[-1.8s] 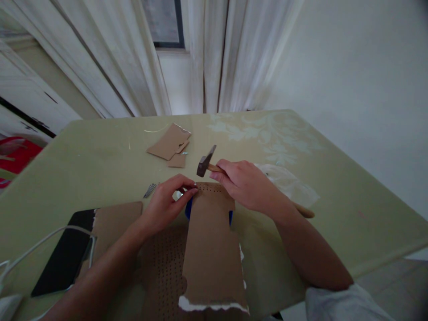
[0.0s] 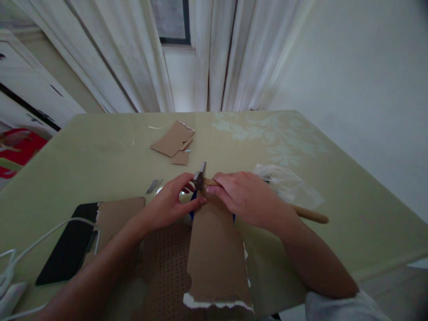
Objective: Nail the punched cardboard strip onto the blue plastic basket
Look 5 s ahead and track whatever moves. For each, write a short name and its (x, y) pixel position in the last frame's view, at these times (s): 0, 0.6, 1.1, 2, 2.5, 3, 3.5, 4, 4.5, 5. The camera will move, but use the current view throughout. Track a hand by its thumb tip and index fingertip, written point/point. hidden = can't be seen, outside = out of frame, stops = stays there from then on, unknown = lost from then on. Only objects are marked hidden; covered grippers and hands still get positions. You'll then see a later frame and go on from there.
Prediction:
hammer with wooden handle: (209, 182) (210, 183) (219, 171) (210, 184) stops
small metal nail: hidden hidden hidden hidden (155, 181) (191, 181) (196, 186) stops
left hand: (204, 198)/(203, 186) (205, 198)/(204, 188) (197, 194)/(193, 184) (150, 183)/(148, 184) (151, 179)/(149, 182) (191, 180)/(189, 180) (195, 186)/(193, 186) stops
right hand: (210, 186)/(221, 193) (211, 187)/(220, 193) (220, 176)/(227, 184) (211, 190)/(220, 196) (214, 186)/(223, 193) stops

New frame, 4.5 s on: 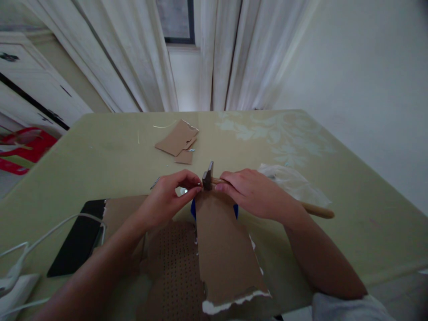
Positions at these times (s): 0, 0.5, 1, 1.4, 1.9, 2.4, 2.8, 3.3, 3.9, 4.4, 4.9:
left hand: (201, 189)/(200, 187) (200, 188)/(200, 187) (200, 188)/(201, 187) (200, 189)/(200, 190) (200, 190)/(198, 192) (200, 192)/(200, 192) (200, 192)/(199, 193) (209, 202)/(206, 191) (209, 204)/(202, 193) (207, 202)/(205, 187) (198, 193)/(199, 178)

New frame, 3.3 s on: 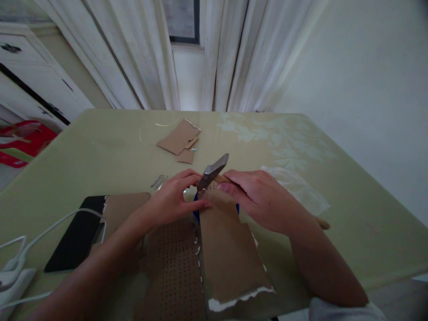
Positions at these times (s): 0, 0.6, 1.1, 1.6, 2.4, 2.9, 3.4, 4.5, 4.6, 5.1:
small metal nail: hidden hidden hidden hidden (160, 180) (185, 171) (203, 184) stops
left hand: (210, 202)/(207, 191) (210, 204)/(203, 193) (208, 202)/(206, 186) (200, 193)/(200, 178) (156, 183)/(154, 184) (184, 176)/(183, 171) (200, 185)/(199, 186) (201, 186)/(201, 187) stops
right hand: (218, 186)/(225, 195) (213, 188)/(220, 196) (218, 190)/(225, 197) (223, 182)/(229, 191) stops

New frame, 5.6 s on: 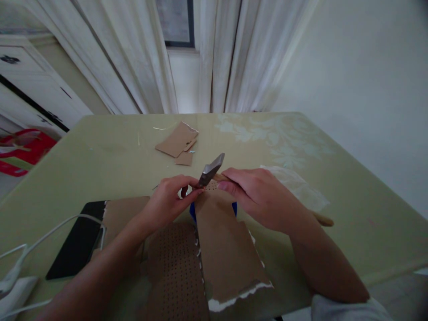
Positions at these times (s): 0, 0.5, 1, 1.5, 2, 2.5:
hammer with wooden handle: (219, 177) (218, 177) (217, 177) (213, 184) (215, 180) (212, 183)
left hand: (200, 190)/(202, 190) (201, 190)/(202, 191) (201, 190)/(201, 192) (202, 192)/(202, 195) (210, 203)/(203, 184) (210, 203)/(205, 187)
right hand: (219, 182)/(226, 192) (219, 182)/(226, 192) (217, 183)/(223, 191) (215, 186)/(225, 195) stops

